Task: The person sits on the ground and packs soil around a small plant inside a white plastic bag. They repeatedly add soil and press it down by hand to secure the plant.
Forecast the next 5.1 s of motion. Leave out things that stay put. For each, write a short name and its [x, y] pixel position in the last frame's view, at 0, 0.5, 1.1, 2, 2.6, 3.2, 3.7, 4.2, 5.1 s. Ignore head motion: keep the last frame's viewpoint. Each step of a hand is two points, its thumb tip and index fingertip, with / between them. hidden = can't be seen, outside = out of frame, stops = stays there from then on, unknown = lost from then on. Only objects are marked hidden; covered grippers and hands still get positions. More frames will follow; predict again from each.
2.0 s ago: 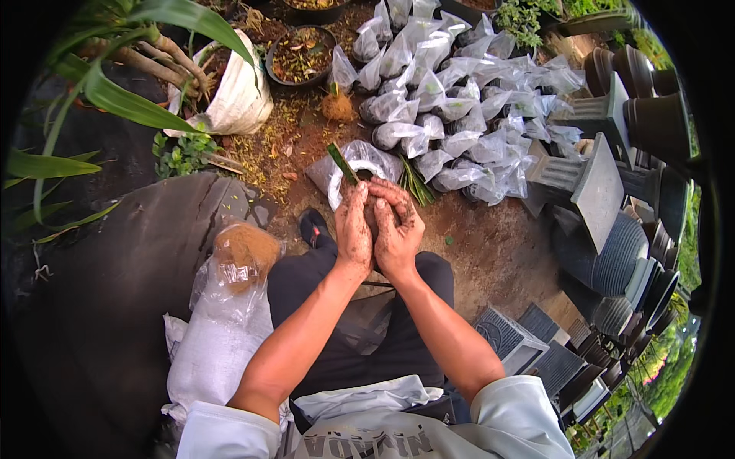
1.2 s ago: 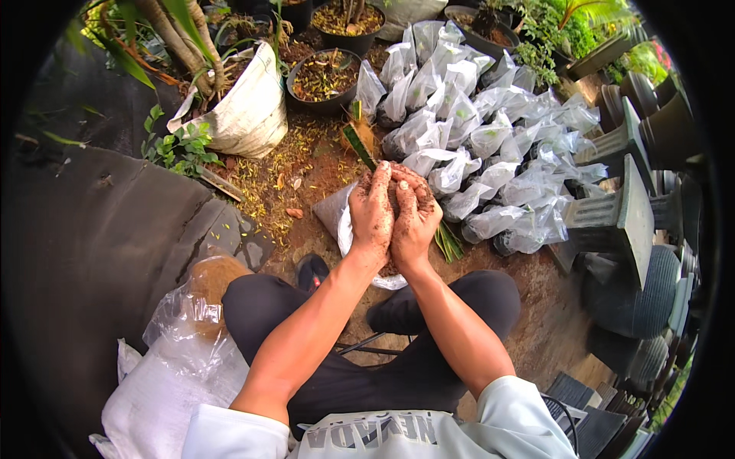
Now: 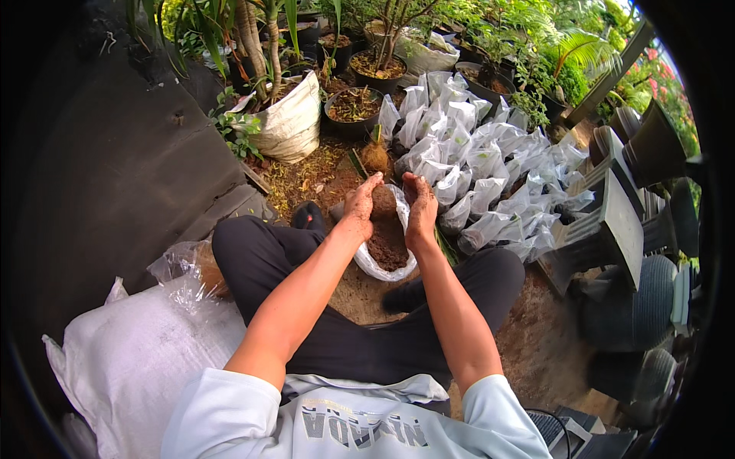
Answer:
soil ball with green leaf cutting: [380, 201] [348, 236] [342, 219] [341, 229] [328, 235] [350, 222] [357, 235] [359, 228] [365, 227]
white plastic bag of soil: [382, 238] [385, 239] [377, 215] [369, 215] stops
left hand: [378, 174]/[381, 181] [355, 222]/[348, 226] [341, 202]/[343, 204] [342, 214]/[340, 219] [329, 219]/[322, 223] [349, 206]/[350, 207] [355, 218]/[356, 218] [364, 208]/[366, 212] [363, 210]/[369, 212]
right hand: [419, 179]/[406, 176] [410, 254]/[421, 257] [402, 195]/[410, 205] [402, 200]/[404, 198] [357, 219]/[364, 201] [372, 229]/[373, 222] [384, 213]/[380, 210] [367, 216]/[365, 211] [363, 216]/[368, 208]

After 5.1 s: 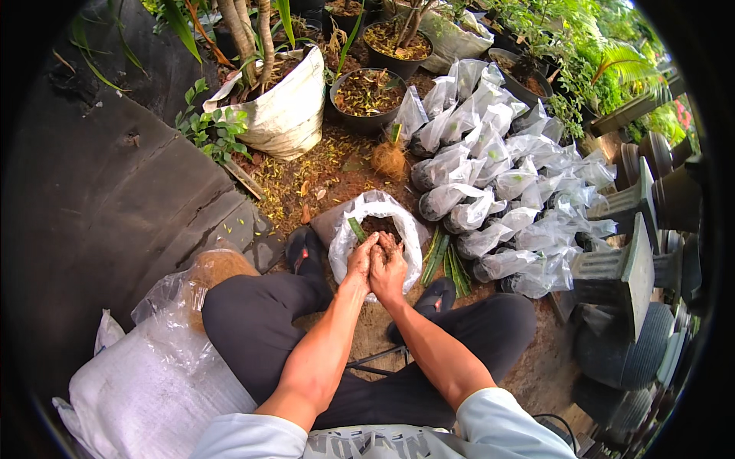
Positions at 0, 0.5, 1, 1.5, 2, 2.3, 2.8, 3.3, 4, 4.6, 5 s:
soil ball with green leaf cutting: [376, 257] [374, 257] [377, 254] [378, 250] [375, 253] [375, 257] [369, 254] [379, 256] [371, 247] [381, 241] [384, 245]
left hand: [374, 234]/[380, 235] [372, 232]/[379, 236] [375, 230]/[381, 235] [386, 233]/[384, 238] [381, 237]/[378, 242] [380, 243]/[378, 247] [363, 228]/[369, 233] [372, 233]/[384, 239] [362, 221]/[383, 224] [379, 222]/[383, 221] [385, 224]/[390, 224]
right hand: [374, 249]/[380, 236] [376, 248]/[380, 237] [385, 244]/[385, 236] [393, 239]/[381, 236] [389, 237]/[374, 239] [392, 242]/[373, 242] [377, 240]/[371, 235] [381, 254]/[379, 244] [370, 247]/[372, 227] [396, 228]/[390, 211] [397, 234]/[386, 226]

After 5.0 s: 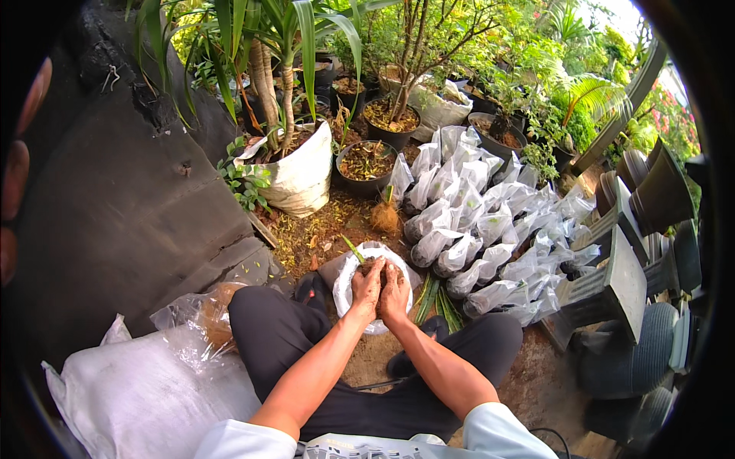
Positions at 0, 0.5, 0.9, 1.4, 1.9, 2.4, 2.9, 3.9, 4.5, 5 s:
left hand: [378, 258]/[383, 260] [359, 259]/[379, 266] [359, 250]/[388, 258] [365, 255]/[390, 265] [365, 260]/[384, 266] [365, 257]/[382, 265] [371, 256]/[377, 258] [364, 259]/[382, 262] [370, 260]/[386, 264] [365, 267]/[384, 270]
right hand: [388, 266]/[380, 262] [376, 280]/[373, 274] [373, 277]/[376, 262] [381, 274]/[378, 268] [376, 279]/[373, 273] [367, 284]/[367, 273] [392, 264]/[380, 259] [378, 273]/[378, 262] [391, 269]/[386, 263] [379, 277]/[377, 270]

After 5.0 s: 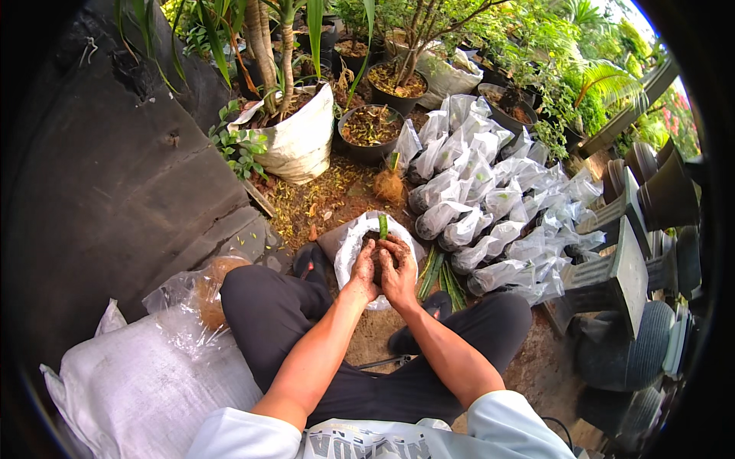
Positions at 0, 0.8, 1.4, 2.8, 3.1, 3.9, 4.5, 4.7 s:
soil ball with green leaf cutting: [379, 258] [378, 258] [379, 257] [368, 255] [364, 254] [362, 254] [368, 258] [362, 257]
left hand: [369, 240]/[389, 243] [367, 233]/[389, 238] [371, 238]/[384, 240] [344, 226]/[374, 239] [333, 226]/[370, 239] [333, 223]/[368, 239] [343, 227]/[374, 245] [339, 227]/[367, 242]
right hand: [385, 252]/[383, 244] [393, 243]/[389, 232] [378, 254]/[382, 242] [415, 228]/[409, 222] [404, 231]/[401, 223] [400, 231]/[396, 224] [390, 239]/[386, 234] [387, 250]/[397, 239]

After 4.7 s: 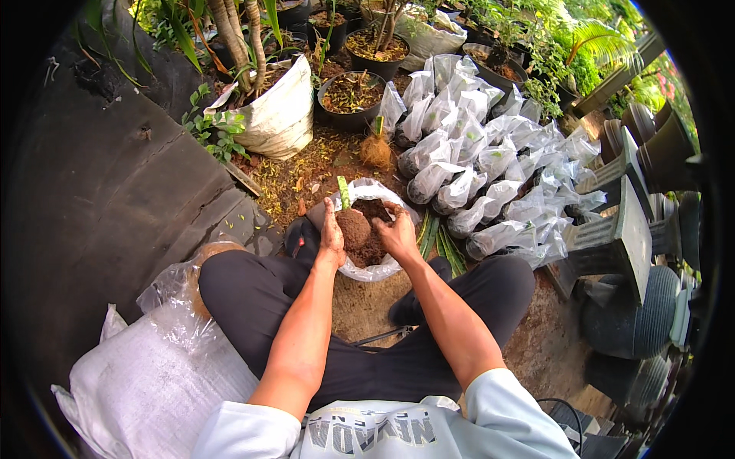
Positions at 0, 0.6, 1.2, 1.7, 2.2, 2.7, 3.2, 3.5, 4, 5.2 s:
soil ball with green leaf cutting: [351, 227] [361, 230] [368, 223] [362, 212] [360, 179] [363, 191] [362, 191] [373, 199] [367, 202] [361, 197]
left hand: [324, 198]/[356, 212] [352, 204]/[372, 210] [353, 202]/[365, 203] [349, 187]/[364, 190] [352, 137]/[372, 144] [350, 153]/[375, 164] [351, 151]/[381, 159] [365, 165]/[385, 171] [359, 165]/[380, 171] [353, 173]/[370, 172]
right hand: [377, 218]/[387, 205] [360, 219]/[363, 211] [388, 201]/[370, 205] [378, 198]/[367, 196] [355, 175]/[353, 153] [364, 180]/[358, 169] [358, 196]/[353, 175] [374, 189]/[370, 180] [362, 201]/[359, 181] [353, 203]/[348, 184]

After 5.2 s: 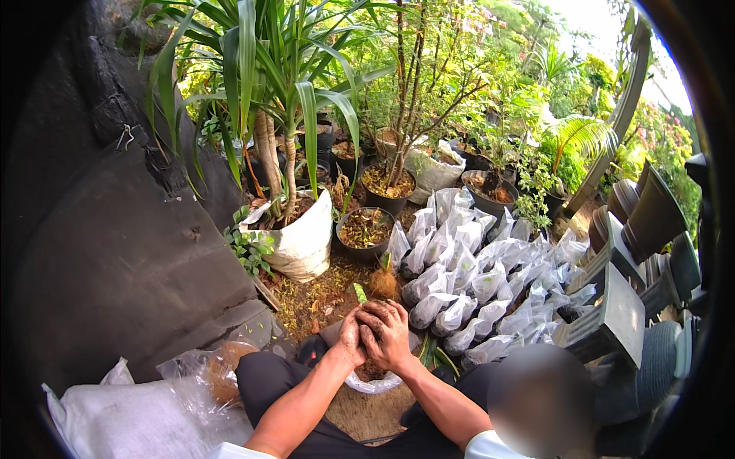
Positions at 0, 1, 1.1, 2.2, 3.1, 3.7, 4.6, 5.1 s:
soil ball with green leaf cutting: [369, 325] [367, 330] [366, 327] [373, 321] [360, 320] [359, 339] [358, 352] [360, 352]
left hand: [363, 305]/[377, 305] [359, 304]/[371, 307] [357, 302]/[371, 305] [355, 298]/[375, 300] [354, 299]/[360, 302] [356, 320]/[361, 323] [355, 335]/[358, 337] [354, 334]/[359, 337]
right hand: [362, 330]/[360, 315] [361, 331]/[360, 316] [361, 329]/[359, 314] [385, 310]/[383, 291] [386, 354]/[387, 350] [382, 371]/[375, 363] [384, 344]/[382, 341] [383, 372]/[382, 368]

